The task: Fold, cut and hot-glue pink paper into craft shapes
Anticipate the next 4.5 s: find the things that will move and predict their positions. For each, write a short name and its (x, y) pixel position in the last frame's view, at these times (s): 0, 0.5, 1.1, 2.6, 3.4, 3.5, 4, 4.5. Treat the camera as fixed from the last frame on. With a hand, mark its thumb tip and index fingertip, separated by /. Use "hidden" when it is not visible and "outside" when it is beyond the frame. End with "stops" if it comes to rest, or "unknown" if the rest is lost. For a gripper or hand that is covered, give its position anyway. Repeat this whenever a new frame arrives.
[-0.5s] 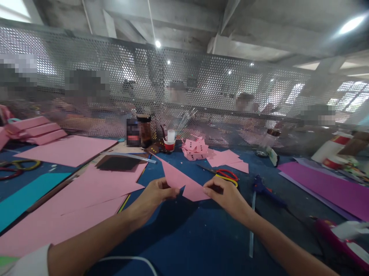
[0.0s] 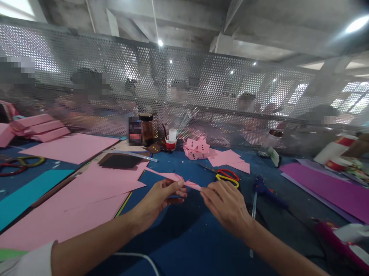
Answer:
folded pink paper bow piece: (180, 180) (183, 183) (182, 182) (184, 182) (186, 183) (187, 184) (186, 185) (184, 184)
left hand: (185, 182)/(184, 189) (183, 182)/(178, 189) (185, 188)/(183, 194) (193, 204)/(188, 202) (193, 209)/(193, 202) (194, 208)/(195, 200) (195, 204)/(197, 202) (193, 200)/(191, 205)
right hand: (206, 194)/(201, 193) (203, 186)/(203, 184) (192, 205)/(197, 206) (197, 210)/(191, 208) (192, 210)/(194, 207) (192, 210)/(194, 207) (194, 207)/(194, 205) (194, 207)/(194, 206)

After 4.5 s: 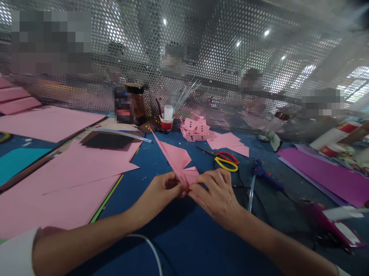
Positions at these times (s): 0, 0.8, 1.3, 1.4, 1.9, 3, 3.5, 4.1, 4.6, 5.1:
left hand: (191, 185)/(188, 190) (185, 176)/(187, 178) (188, 181)/(189, 183) (188, 181)/(190, 183) (186, 177)/(186, 185) (190, 181)/(188, 188) (187, 179)/(186, 188) (184, 173)/(181, 181) (182, 170)/(179, 179) (182, 169)/(178, 178)
right hand: (192, 191)/(192, 190) (190, 188)/(190, 185) (189, 189)/(189, 191) (190, 189)/(189, 192) (189, 188)/(190, 192) (189, 190)/(187, 196) (191, 181)/(187, 194) (188, 189)/(188, 194) (187, 191)/(188, 197) (186, 190)/(188, 199)

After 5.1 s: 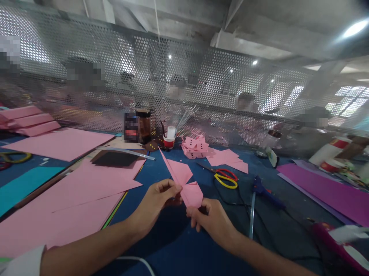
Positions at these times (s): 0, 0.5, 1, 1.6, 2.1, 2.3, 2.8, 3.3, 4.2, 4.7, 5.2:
folded pink paper bow piece: (185, 184) (187, 185) (183, 183) (186, 190) (189, 196) (188, 197) (187, 199) (187, 199) (189, 199) (190, 218) (193, 226)
scissors with red and yellow handles: (221, 176) (221, 176) (221, 176) (220, 175) (245, 180) (229, 200) (215, 209) (216, 208) (229, 190) (223, 183) (224, 181)
left hand: (183, 186)/(179, 195) (183, 187)/(179, 195) (182, 185)/(177, 193) (185, 192)/(181, 197) (191, 202)/(184, 203) (190, 204)/(183, 207) (190, 204)/(185, 204) (189, 205)/(184, 204) (189, 203)/(184, 204) (193, 214)/(185, 211) (200, 199)/(193, 207)
right hand: (187, 208)/(189, 218) (188, 207)/(188, 217) (210, 180)/(204, 187) (221, 178)/(222, 171) (233, 180)/(231, 183) (214, 196)/(215, 205) (199, 212)/(206, 218) (199, 212)/(206, 219) (215, 189)/(220, 192) (221, 176)/(219, 177) (200, 194)/(203, 196)

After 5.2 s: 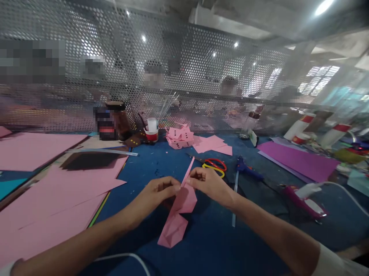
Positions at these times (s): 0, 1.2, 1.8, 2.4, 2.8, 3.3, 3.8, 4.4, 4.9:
folded pink paper bow piece: (179, 212) (175, 218) (178, 214) (181, 216) (182, 215) (179, 214) (180, 218) (180, 214) (181, 210)
left hand: (183, 186)/(178, 195) (185, 188)/(177, 194) (186, 185)/(181, 193) (185, 185)/(183, 194) (181, 185)/(183, 191) (185, 188)/(182, 192) (185, 194)/(181, 187) (189, 192)/(183, 197) (189, 194)/(184, 198)
right hand: (185, 181)/(188, 182) (183, 187)/(185, 188) (187, 183)/(185, 186) (186, 188)/(182, 188) (187, 191)/(182, 188) (187, 188)/(181, 187) (185, 187)/(185, 190) (186, 184)/(187, 187) (187, 178)/(190, 185)

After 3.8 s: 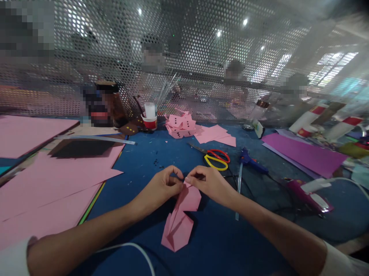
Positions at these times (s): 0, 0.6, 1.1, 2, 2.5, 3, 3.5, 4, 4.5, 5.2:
folded pink paper bow piece: (181, 212) (181, 208) (183, 203) (179, 197) (176, 204) stops
scissors with red and yellow handles: (212, 157) (212, 157) (212, 157) (210, 157) (214, 156) (203, 169) (205, 165) (203, 164) (201, 168) (203, 169)
left hand: (186, 187)/(182, 180) (192, 186)/(184, 190) (192, 188)/(185, 191) (185, 184)/(185, 185) (182, 191)/(179, 190) (177, 190)/(181, 191) (179, 190)/(180, 191) stops
right hand: (186, 179)/(187, 182) (188, 177)/(189, 180) (189, 171)/(192, 177) (208, 156)/(206, 154) (215, 157)/(215, 148) (190, 170)/(196, 174) (191, 164)/(195, 168) (189, 165)/(194, 169) (187, 171)/(192, 175) (190, 171)/(195, 176)

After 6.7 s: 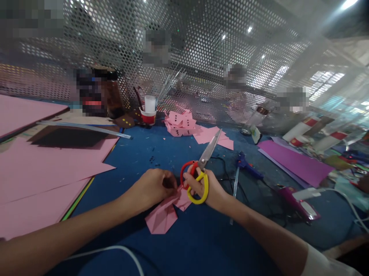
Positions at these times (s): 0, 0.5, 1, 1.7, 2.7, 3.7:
folded pink paper bow piece: (171, 205) (171, 206) (170, 206) (178, 194) (183, 190) (195, 162)
scissors with red and yellow handles: (199, 172) (203, 170) (210, 152) (216, 154) stops
left hand: (175, 190)/(175, 191) (176, 191)/(176, 191) (177, 192)/(177, 184) (187, 181)/(183, 173) (188, 182)/(186, 182) (177, 167)/(175, 170)
right hand: (184, 175)/(188, 177) (188, 171)/(192, 174) (206, 154)/(212, 153) (191, 178)/(185, 168) (199, 162)/(194, 158) (213, 151)/(203, 148)

